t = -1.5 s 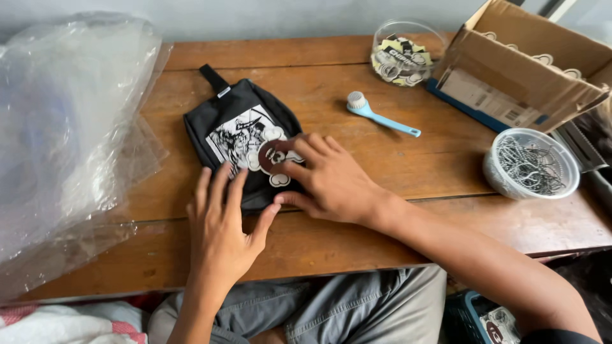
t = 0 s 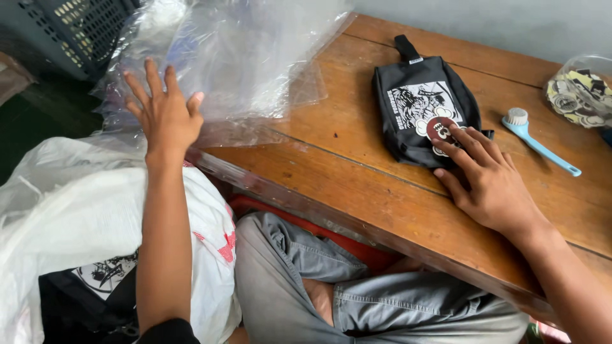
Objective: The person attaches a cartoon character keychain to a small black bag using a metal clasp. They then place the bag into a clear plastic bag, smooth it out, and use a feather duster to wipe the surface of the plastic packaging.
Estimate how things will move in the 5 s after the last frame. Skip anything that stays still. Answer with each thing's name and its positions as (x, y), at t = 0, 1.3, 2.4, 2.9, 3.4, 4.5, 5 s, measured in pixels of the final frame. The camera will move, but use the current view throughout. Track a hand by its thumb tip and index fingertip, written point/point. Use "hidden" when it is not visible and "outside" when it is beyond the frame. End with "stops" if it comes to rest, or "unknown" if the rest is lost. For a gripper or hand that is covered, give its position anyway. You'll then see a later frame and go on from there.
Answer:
clear plastic bag: hidden (243, 90) (312, 105) (476, 100) (535, 111) (438, 189) (433, 189)
left hand: (195, 97)/(169, 70) (160, 13)/(177, 37) (108, 37)/(137, 41) (89, 68)/(85, 82) (411, 114)/(410, 54) (448, 256)/(458, 203) (500, 272)/(530, 214)
right hand: (439, 176)/(437, 141) (238, 105)/(245, 6) (353, 50)/(342, 33) outside/(583, 31) outside (580, 282)/(590, 260) (575, 297)/(580, 285)

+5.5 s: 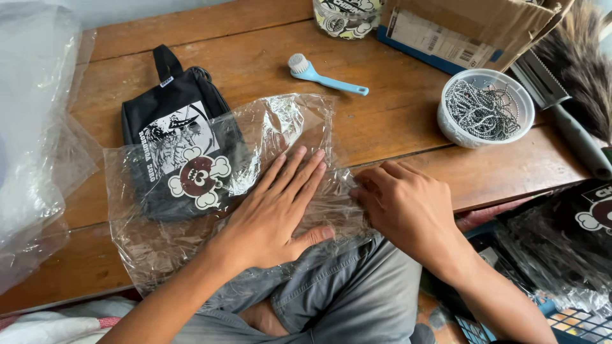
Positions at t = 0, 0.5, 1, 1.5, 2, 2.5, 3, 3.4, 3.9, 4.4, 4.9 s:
clear plastic bag: (229, 196) (229, 193) (232, 194) (234, 194) (237, 196) (236, 197) (239, 196) (245, 195) (241, 197) (244, 195) (246, 192)
left hand: (335, 233)/(324, 163) (334, 232)/(320, 156) (334, 232)/(322, 158) (334, 233)/(322, 158) (332, 234)/(318, 157) stops
right hand: (356, 191)/(362, 180) (381, 207)/(377, 195) (388, 191)/(392, 197) (381, 189)/(366, 177) (361, 175)/(364, 173) (364, 176)/(362, 162) (343, 157)/(340, 156) (359, 142)/(363, 145) (347, 132)/(350, 129) (343, 147)/(341, 136) (355, 122)/(354, 134)

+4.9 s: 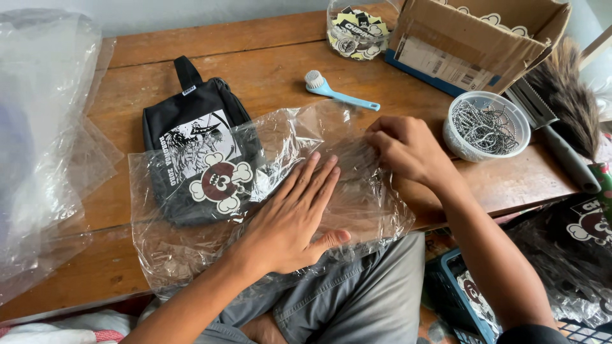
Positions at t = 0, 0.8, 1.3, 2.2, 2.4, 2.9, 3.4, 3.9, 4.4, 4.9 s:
black pouch with printed picture and cartoon tag: (202, 149) (202, 149) (202, 149) (202, 149) (202, 149) (202, 149) (202, 149) (199, 150) (186, 18) (341, 8)
clear plastic bag: (266, 199) (267, 201) (267, 198) (266, 199) (267, 200) (266, 199) (256, 212) (233, 247) (236, 239) (253, 198)
left hand: (351, 241)/(337, 167) (350, 242)/(336, 168) (351, 240)/(335, 167) (353, 241)/(337, 168) (352, 241)/(338, 168) (352, 240)/(339, 168) (344, 285)/(367, 218) (263, 284)/(247, 231) (262, 284)/(241, 220) (260, 218)/(259, 171)
right hand: (371, 135)/(368, 147) (359, 129)/(348, 132) (361, 133)/(351, 129) (352, 133)/(350, 123) (355, 131)/(353, 129) (346, 129)/(351, 125) (312, 111)/(320, 92) (203, 141)/(235, 113) (221, 0)/outside outside

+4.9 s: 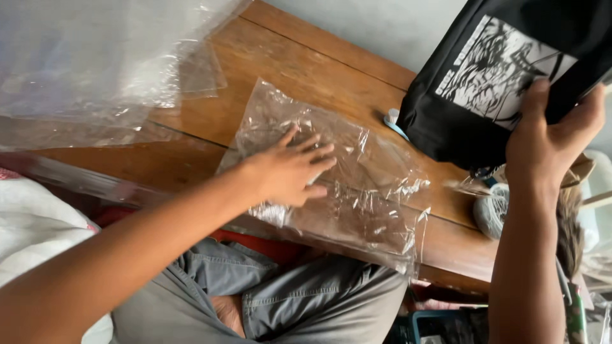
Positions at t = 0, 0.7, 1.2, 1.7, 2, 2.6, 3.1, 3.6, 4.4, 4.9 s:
black pouch with printed picture and cartoon tag: (502, 76) (522, 143) (525, 166) (460, 210) (439, 237) (433, 243) (418, 223) (421, 201) (434, 219) (470, 129)
clear plastic bag: (325, 177) (312, 140) (309, 123) (309, 117) (312, 119) (311, 120) (323, 111) (323, 116) (321, 113) (335, 134)
left hand: (328, 195)/(337, 159) (320, 148)/(308, 107) (319, 93)/(343, 101) (367, 191)/(354, 174) (364, 181)/(354, 176) (357, 168)/(353, 172) (374, 176)/(373, 178) (338, 204)/(359, 182) (336, 188)/(335, 168) (347, 198)/(379, 182)
right hand: (547, 84)/(556, 76) (552, 149)/(586, 130) (559, 175)/(608, 149) (489, 205)/(484, 182) (465, 224)/(457, 205) (457, 228)/(449, 208) (447, 212)/(439, 190) (456, 202)/(452, 178) (467, 211)/(459, 196) (506, 132)/(498, 118)

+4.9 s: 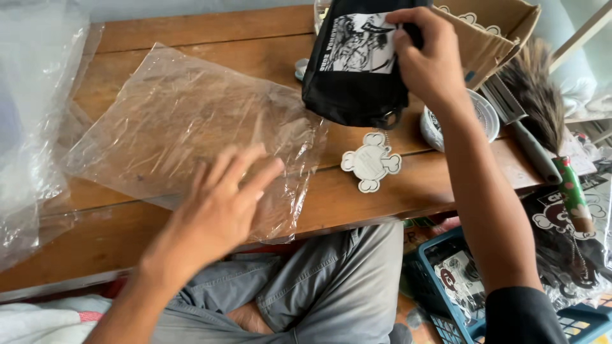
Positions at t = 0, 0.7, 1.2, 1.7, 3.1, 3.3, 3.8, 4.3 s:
black pouch with printed picture and cartoon tag: (361, 50) (338, 58) stops
clear plastic bag: (206, 139) (216, 180) stops
feather duster with green handle: (543, 113) (543, 113) (541, 107) outside (209, 207) (279, 163) (221, 183) (199, 195)
left hand: (255, 195)/(278, 163) (279, 218)/(280, 165) (274, 217)/(286, 153) (152, 219)/(158, 175) (158, 231)/(152, 214) (158, 231)/(167, 183) (156, 232)/(164, 186) (158, 235)/(152, 216)
right hand: (401, 33)/(387, 20) (451, 72)/(446, 42) (552, 184)/(575, 161) outside (285, 325)/(286, 272) (333, 293)/(340, 240) (295, 304)/(299, 252) (291, 320)/(286, 267)

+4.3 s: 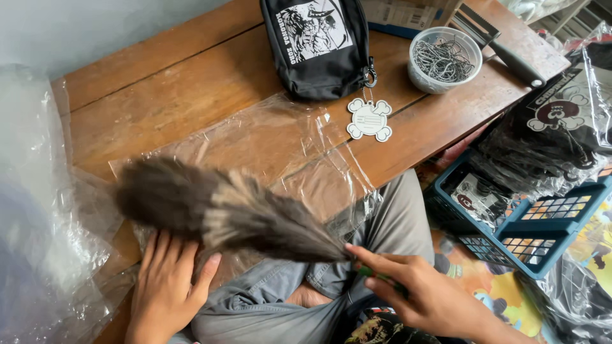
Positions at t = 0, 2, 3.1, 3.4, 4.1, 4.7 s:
black pouch with printed picture and cartoon tag: (316, 36) (316, 36) (310, 28) (340, 4) (345, 132) (327, 125)
clear plastic bag: (247, 186) (240, 195) (233, 191) (228, 191) (214, 156) (202, 158)
feather duster with green handle: (239, 212) hidden hidden hidden outside hidden
left hand: (215, 260)/(199, 246) (339, 174)/(319, 172) (290, 169)/(288, 173) (278, 161)/(275, 165) (292, 130)/(288, 134) (294, 190)/(294, 176)

